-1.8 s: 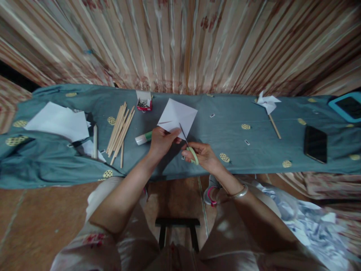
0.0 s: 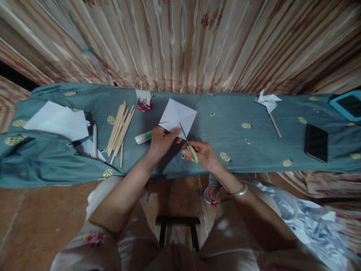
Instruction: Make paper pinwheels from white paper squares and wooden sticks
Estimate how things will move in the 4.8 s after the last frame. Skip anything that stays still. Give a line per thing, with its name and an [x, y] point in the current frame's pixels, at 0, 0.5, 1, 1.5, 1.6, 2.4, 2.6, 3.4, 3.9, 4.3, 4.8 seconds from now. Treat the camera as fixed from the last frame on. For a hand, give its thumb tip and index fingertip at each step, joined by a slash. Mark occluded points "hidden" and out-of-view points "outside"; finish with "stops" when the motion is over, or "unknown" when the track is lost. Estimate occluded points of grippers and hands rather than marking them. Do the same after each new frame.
white paper square: [178, 118] [175, 117] [167, 108] [181, 117] [185, 122] [192, 135] [193, 136] [203, 131] [204, 127] [202, 123] [186, 124]
green-handled scissors: [188, 143] [188, 145] [189, 143] [213, 126] [217, 122] [215, 125] [215, 125] [229, 120] [231, 119] [228, 121] [211, 124]
left hand: [181, 129]/[180, 132] [180, 126]/[177, 128] [172, 119]/[168, 121] [180, 126]/[178, 127] [182, 128]/[180, 129] [190, 137]/[186, 136] [189, 138]/[187, 137] [188, 136]/[185, 138] [183, 131]/[180, 133] [189, 129]/[190, 132] [176, 120]/[179, 123]
right hand: [180, 154]/[183, 151] [179, 154]/[181, 151] [183, 148]/[184, 150] [209, 124]/[203, 130] [213, 121]/[206, 127] [202, 129]/[206, 126] [202, 129]/[206, 126] [214, 124]/[219, 121] [218, 121]/[222, 119] [214, 121]/[218, 120] [201, 125]/[202, 128]

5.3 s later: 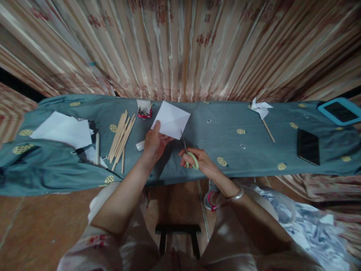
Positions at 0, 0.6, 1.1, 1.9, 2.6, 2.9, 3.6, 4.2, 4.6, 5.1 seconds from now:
white paper square: [171, 120] [173, 122] [173, 122] [173, 122] [173, 122] [173, 122] [175, 124] stops
left hand: [159, 118]/[165, 121] [162, 120]/[166, 124] [161, 123]/[166, 126] [161, 123]/[167, 124] [162, 122]/[166, 123] [160, 124]/[166, 123] [162, 125]/[169, 125] [164, 124]/[170, 126] stops
right hand: [181, 155]/[181, 158] [180, 157]/[180, 159] [178, 158]/[180, 159] [178, 158]/[179, 160] [177, 160]/[179, 161] [177, 161]/[179, 161] [176, 159]/[179, 159] stops

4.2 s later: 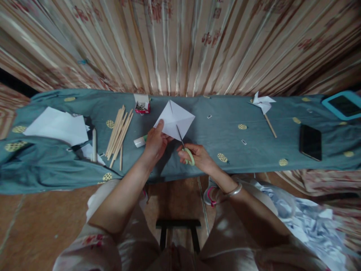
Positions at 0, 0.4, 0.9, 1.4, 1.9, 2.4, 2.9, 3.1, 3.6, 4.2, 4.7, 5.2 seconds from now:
white paper square: [175, 120] [175, 121] [176, 121] [175, 121] [175, 121] [173, 120] [162, 114] [167, 117] [180, 127] [180, 133] [180, 124] [177, 125]
green-handled scissors: [184, 147] [184, 146] [184, 146] [184, 146] [184, 146] [183, 147] [187, 147] [193, 141] [209, 126] [203, 131] [203, 130] [197, 132]
left hand: [162, 119]/[168, 122] [164, 118]/[169, 122] [165, 118]/[169, 123] [163, 120]/[169, 122] [164, 118]/[169, 122] [162, 116]/[166, 121] [152, 109]/[156, 114] [156, 110]/[160, 114] [170, 121]/[174, 124] [170, 121]/[177, 124] [180, 128]/[182, 127] unknown
right hand: [176, 154]/[178, 155] [175, 154]/[178, 153] [175, 153]/[178, 154] [175, 153]/[178, 154] [175, 153]/[179, 154] [175, 154]/[178, 156] [180, 153]/[182, 154] [186, 144]/[187, 146] [200, 127]/[200, 132] [191, 137]/[195, 134] [190, 134]/[195, 131] [183, 137]/[189, 133]

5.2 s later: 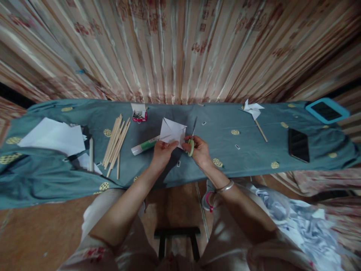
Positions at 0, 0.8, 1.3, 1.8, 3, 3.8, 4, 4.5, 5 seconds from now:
white paper square: [173, 132] [165, 126] [168, 127] [169, 128] [169, 128] [171, 128] [172, 129] stops
green-handled scissors: [192, 139] [183, 156] [181, 157] [181, 157] [181, 157] [181, 157] [182, 156] stops
right hand: [179, 144]/[185, 140] [177, 159]/[177, 161] [174, 163]/[175, 165] stops

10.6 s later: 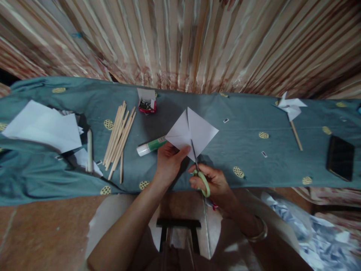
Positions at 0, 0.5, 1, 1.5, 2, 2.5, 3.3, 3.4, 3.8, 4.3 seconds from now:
white paper square: [192, 133] [192, 133] [193, 130] [196, 133] [205, 149] [203, 149] [200, 151] stops
green-handled scissors: [197, 169] [198, 169] [199, 172] [218, 157] [230, 140] [231, 136] [234, 134] stops
green and white glue stick: [153, 145] [153, 145] [153, 145] [153, 145] [153, 145] [153, 145] [153, 145] [153, 145] [157, 143] [162, 136]
left hand: [192, 147]/[187, 143] [192, 146]/[188, 143] [192, 143]/[188, 139] [193, 145]/[191, 138] [199, 155]/[199, 146] [196, 154]/[193, 133] [173, 142]/[172, 138] [167, 141]/[165, 135] [155, 150]/[155, 139] [161, 144]/[160, 137]
right hand: [187, 180]/[189, 176] [187, 179]/[189, 175] [189, 183]/[190, 177] [215, 161]/[220, 152] [232, 148]/[236, 143] [232, 144]/[237, 140] [235, 141]/[241, 137] stops

